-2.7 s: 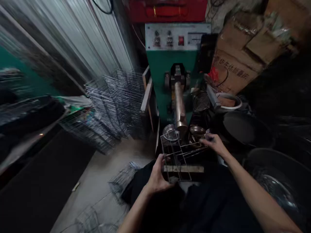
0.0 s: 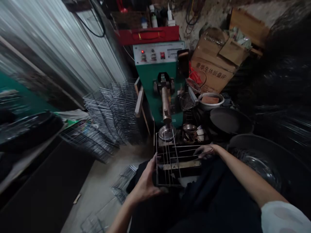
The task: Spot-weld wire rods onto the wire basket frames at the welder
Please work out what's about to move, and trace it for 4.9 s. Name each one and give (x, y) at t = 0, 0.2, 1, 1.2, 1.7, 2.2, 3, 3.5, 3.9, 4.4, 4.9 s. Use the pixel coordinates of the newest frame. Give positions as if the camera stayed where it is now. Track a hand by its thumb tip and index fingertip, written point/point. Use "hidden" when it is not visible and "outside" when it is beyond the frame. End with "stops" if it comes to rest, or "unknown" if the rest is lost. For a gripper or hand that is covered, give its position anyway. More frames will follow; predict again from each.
wire basket frame: (171, 162) (168, 160) (169, 147) (169, 145) (168, 143) (168, 144) (165, 140) (165, 137) (165, 136) (169, 158) (190, 200)
left hand: (165, 194)/(156, 153) (167, 183)/(159, 154) (168, 165)/(159, 144) (168, 162)/(159, 142) (167, 159)/(159, 139) (167, 159)/(159, 141) (166, 155)/(157, 138) (165, 150)/(158, 134) (165, 148)/(158, 133) (166, 168)/(157, 155) unknown
right hand: (199, 159)/(196, 158) (199, 155)/(198, 154) (183, 129)/(189, 133) (183, 128)/(189, 131) (182, 127)/(189, 130) (185, 129)/(186, 129) (177, 130)/(181, 132) (177, 127)/(182, 130) (177, 127)/(183, 129) (199, 135)/(199, 129) (193, 141)/(189, 142)

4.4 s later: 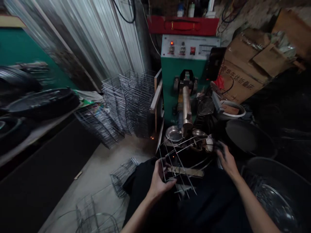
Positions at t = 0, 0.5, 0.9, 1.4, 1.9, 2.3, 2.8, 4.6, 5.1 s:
wire basket frame: (179, 165) (196, 222) (188, 209) (186, 208) (191, 201) (192, 200) (194, 201) hidden (177, 160)
short wire rod: hidden hidden hidden hidden hidden hidden hidden (267, 202) (211, 154)
right hand: (216, 148)/(217, 140) (209, 154)/(204, 153) (198, 151)/(195, 149) (196, 146)/(193, 146) (194, 142)/(193, 144) (193, 141)/(192, 142) (193, 141)/(192, 142) (266, 207)/(268, 207) (215, 156)/(210, 152)

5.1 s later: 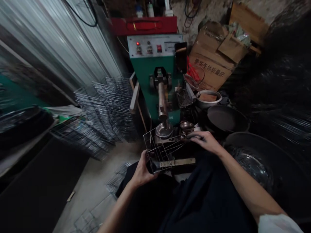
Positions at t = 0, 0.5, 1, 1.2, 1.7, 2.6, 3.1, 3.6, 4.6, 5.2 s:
wire basket frame: (160, 150) (154, 147) (148, 144) (149, 143) (148, 143) (146, 138) (146, 140) (144, 144) (134, 134) (129, 130)
short wire rod: (189, 138) (174, 135) (166, 132) (166, 132) (166, 131) (167, 128) hidden hidden hidden hidden
short wire rod: hidden hidden hidden hidden hidden hidden hidden (248, 174) (168, 137) (167, 131)
left hand: (158, 169)/(150, 150) (151, 165)/(145, 145) (147, 163)/(141, 144) (147, 161)/(141, 143) (146, 161)/(140, 143) (144, 154)/(139, 137) (146, 154)/(138, 139) (138, 164)/(131, 141) (122, 154)/(113, 128) (116, 144)/(109, 121)
right hand: (191, 139)/(188, 137) (175, 138)/(170, 136) (169, 135)/(163, 133) (168, 134)/(163, 132) (168, 134)/(163, 132) (169, 127)/(168, 128) unknown

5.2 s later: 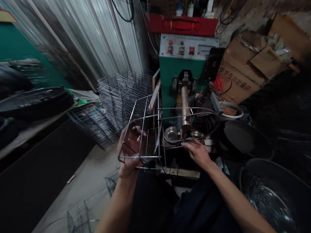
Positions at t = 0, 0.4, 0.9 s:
wire basket frame: (148, 134) (149, 131) (148, 127)
left hand: (141, 156)/(134, 123) (143, 150)/(138, 126) (138, 137)/(135, 118)

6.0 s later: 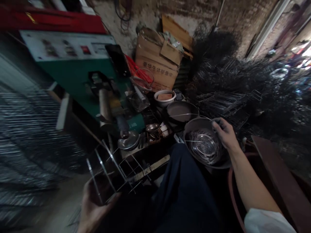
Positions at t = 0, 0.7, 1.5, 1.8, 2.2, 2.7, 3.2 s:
wire basket frame: hidden (108, 164) (113, 154) (114, 153) (114, 150) (113, 147) (113, 147)
U-shaped wire rod: (199, 119) (137, 140) (131, 139) (133, 139) (132, 137) (132, 135) (132, 134)
right hand: (211, 123)/(208, 123) (144, 130)/(156, 133) (135, 130)/(146, 131) (136, 129)/(146, 131) (135, 127)/(146, 129) stops

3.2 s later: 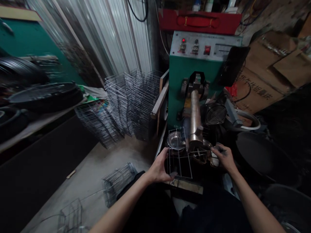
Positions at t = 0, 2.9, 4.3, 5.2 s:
wire basket frame: (180, 154) (181, 165) (182, 168) (176, 216)
U-shaped wire rod: (200, 151) (207, 164) hidden hidden
U-shaped wire rod: hidden (282, 186) (203, 155) (201, 172)
left hand: (175, 174)/(175, 151) (177, 190)/(174, 154) (176, 192)/(174, 162) (150, 185)/(152, 163)
right hand: (210, 147)/(218, 155) (302, 196)/(297, 191) (213, 152)/(219, 160) (222, 181)/(220, 177)

